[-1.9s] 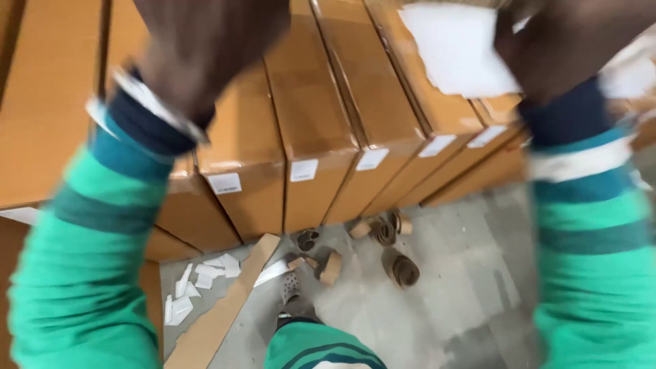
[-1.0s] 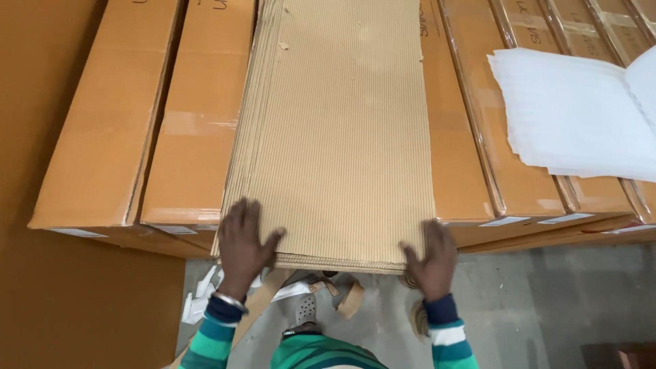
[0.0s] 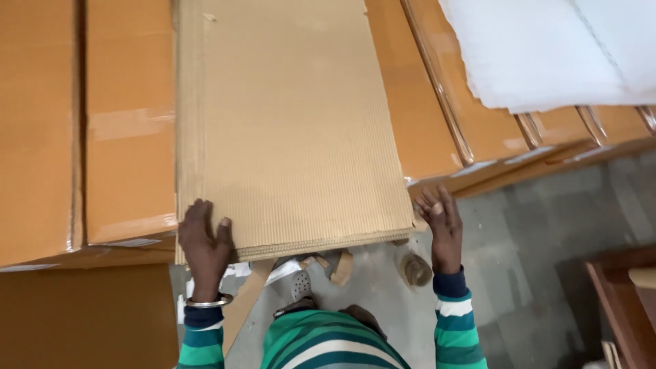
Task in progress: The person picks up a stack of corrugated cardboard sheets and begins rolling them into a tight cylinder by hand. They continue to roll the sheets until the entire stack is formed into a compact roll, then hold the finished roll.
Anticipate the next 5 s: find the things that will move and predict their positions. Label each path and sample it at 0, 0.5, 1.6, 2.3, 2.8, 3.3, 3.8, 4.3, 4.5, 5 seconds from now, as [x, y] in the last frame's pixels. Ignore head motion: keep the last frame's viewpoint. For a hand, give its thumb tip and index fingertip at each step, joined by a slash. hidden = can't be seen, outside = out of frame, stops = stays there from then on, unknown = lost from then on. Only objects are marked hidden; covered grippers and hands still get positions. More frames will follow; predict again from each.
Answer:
single corrugated cardboard sheet: [297, 113] [298, 124] [470, 124] [527, 145] outside [570, 332] [551, 305] outside outside outside
left hand: [227, 221]/[208, 205] [217, 216]/[203, 201] [419, 268]/[426, 209] [419, 273]/[435, 222] [450, 328]/[494, 305] [359, 330]/[389, 314] [393, 302]/[403, 281] [441, 294]/[440, 291] [404, 299]/[403, 297] [420, 321]/[414, 315]
right hand: [431, 206]/[438, 184] [397, 219]/[408, 203] [501, 261]/[502, 254] [523, 293]/[532, 287] outside outside/[517, 349] outside outside outside outside

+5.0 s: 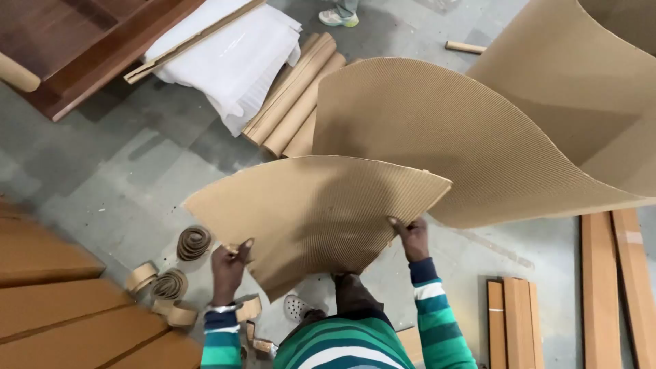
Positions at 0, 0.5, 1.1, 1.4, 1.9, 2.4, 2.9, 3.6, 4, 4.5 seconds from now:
single corrugated cardboard sheet: [318, 213] [368, 180] [374, 141] [368, 131] [369, 125] [361, 118] [363, 112] [364, 109] stops
large roll of corrugated cardboard: [559, 113] [559, 113] [559, 113] [559, 113] [559, 113] [559, 113] [536, 76] [539, 77] [528, 78] [540, 68]
left hand: [250, 245]/[249, 250] [316, 195]/[311, 191] [327, 151]/[320, 150] [323, 133]/[317, 129] [315, 128]/[310, 125] [304, 121]/[301, 119] [305, 114]/[299, 108] [306, 111]/[303, 111] [311, 110]/[306, 98] [312, 106]/[309, 91]
right hand: [390, 220]/[392, 214] [423, 182]/[427, 177] [423, 136]/[426, 133] [417, 126]/[422, 124] [420, 124]/[425, 122] [420, 119]/[427, 117] [419, 114]/[428, 112] [427, 98]/[432, 92] stops

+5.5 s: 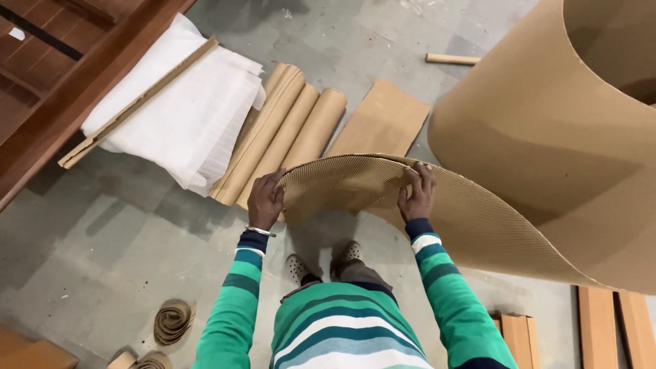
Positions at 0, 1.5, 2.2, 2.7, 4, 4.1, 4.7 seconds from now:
single corrugated cardboard sheet: [338, 182] [335, 186] [336, 182] [332, 183] [322, 182] [326, 181] [328, 182]
large roll of corrugated cardboard: [554, 149] [515, 150] [506, 154] [504, 155] [554, 143] [554, 142] [549, 153]
left hand: [282, 189]/[284, 168] [281, 187]/[283, 170] [279, 184]/[282, 166] [275, 180]/[275, 160] [267, 179]/[266, 173] stops
right hand: [404, 186]/[407, 168] [395, 161]/[402, 163] [393, 161]/[399, 163] [393, 162]/[398, 161] [381, 171]/[382, 157] [391, 172]/[394, 161] [397, 172]/[397, 165]

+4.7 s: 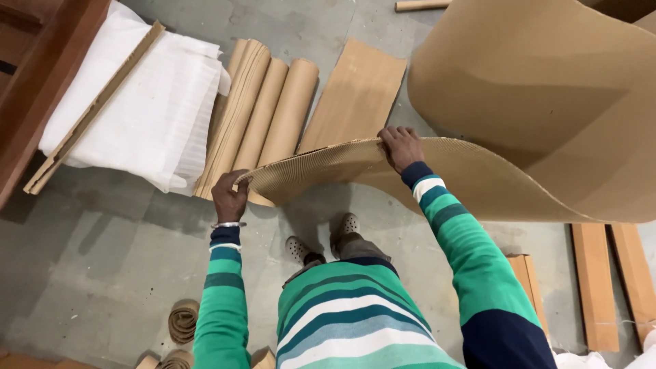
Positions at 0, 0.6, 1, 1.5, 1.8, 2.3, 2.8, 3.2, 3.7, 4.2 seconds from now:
single corrugated cardboard sheet: [313, 167] [313, 163] [313, 163] [310, 165] [306, 164] [307, 164] [302, 177] [306, 188] [300, 205] [308, 221]
large roll of corrugated cardboard: [538, 97] [541, 93] [543, 93] [540, 83] [539, 80] [535, 88] [516, 71] [479, 86] [504, 65] [529, 54]
left hand: [247, 176]/[245, 171] [247, 177]/[244, 170] [245, 178]/[243, 171] [240, 181]/[239, 175] [240, 189]/[238, 184] [234, 194]/[232, 187] [237, 211]/[234, 201] [242, 218]/[237, 205] [329, 184]/[315, 163] [371, 180]/[367, 180]
right hand: [382, 143]/[381, 136] [382, 145]/[380, 137] [388, 144]/[384, 137] [384, 144]/[381, 137] [380, 143]/[376, 136] [374, 139]/[370, 134] [371, 145]/[369, 137] [371, 154]/[368, 146] [371, 168]/[368, 159] [381, 183]/[374, 173]

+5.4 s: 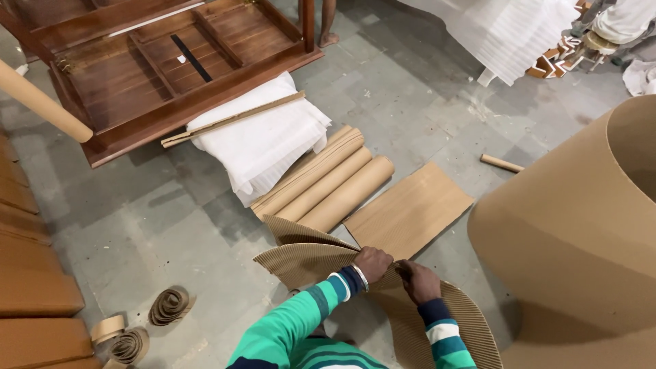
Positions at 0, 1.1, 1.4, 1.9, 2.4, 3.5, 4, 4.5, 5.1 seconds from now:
single corrugated cardboard sheet: [313, 263] [313, 258] [313, 256] [307, 247] [306, 242] stops
large roll of corrugated cardboard: [574, 231] [588, 234] [582, 232] [599, 263] [595, 267] [592, 247] [588, 241] [596, 248] [596, 266]
left hand: [386, 262]/[384, 263] [383, 263]/[385, 259] [384, 260]/[386, 256] [376, 256]/[378, 254] [377, 249]/[377, 248] [375, 252]/[376, 248] [378, 250]/[382, 244] stops
right hand: [398, 269]/[398, 263] [398, 264]/[398, 260] [397, 263]/[399, 257] [404, 262]/[405, 257] [402, 256]/[405, 256] [399, 251]/[403, 249] [397, 249]/[400, 245] [400, 247]/[405, 248] [400, 248]/[405, 249]

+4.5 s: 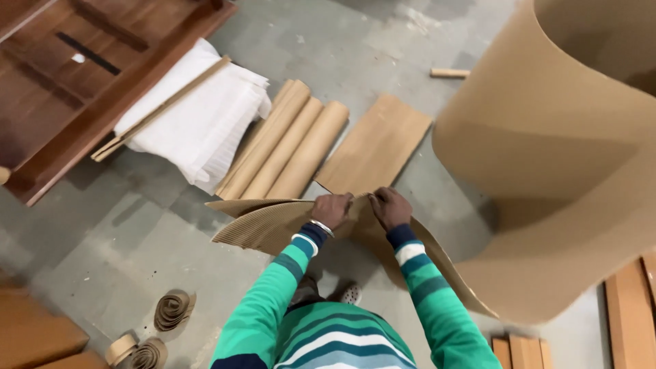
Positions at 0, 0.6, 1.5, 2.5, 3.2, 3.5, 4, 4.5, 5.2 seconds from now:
large roll of corrugated cardboard: [548, 138] [552, 156] [543, 156] [541, 150] [543, 154] [534, 147] [528, 143] [544, 142] [543, 146]
left hand: [350, 203]/[350, 199] [348, 202]/[348, 198] [351, 203]/[353, 196] [349, 209]/[357, 192] [351, 204]/[355, 194] [351, 207]/[354, 192] [356, 213]/[356, 196] stops
right hand: [371, 196]/[376, 195] [371, 197]/[376, 196] [367, 193]/[373, 194] [366, 194]/[368, 187] [366, 193]/[369, 192] [362, 192]/[369, 193] [360, 193]/[368, 195] [360, 191]/[366, 193] [360, 191]/[363, 190]

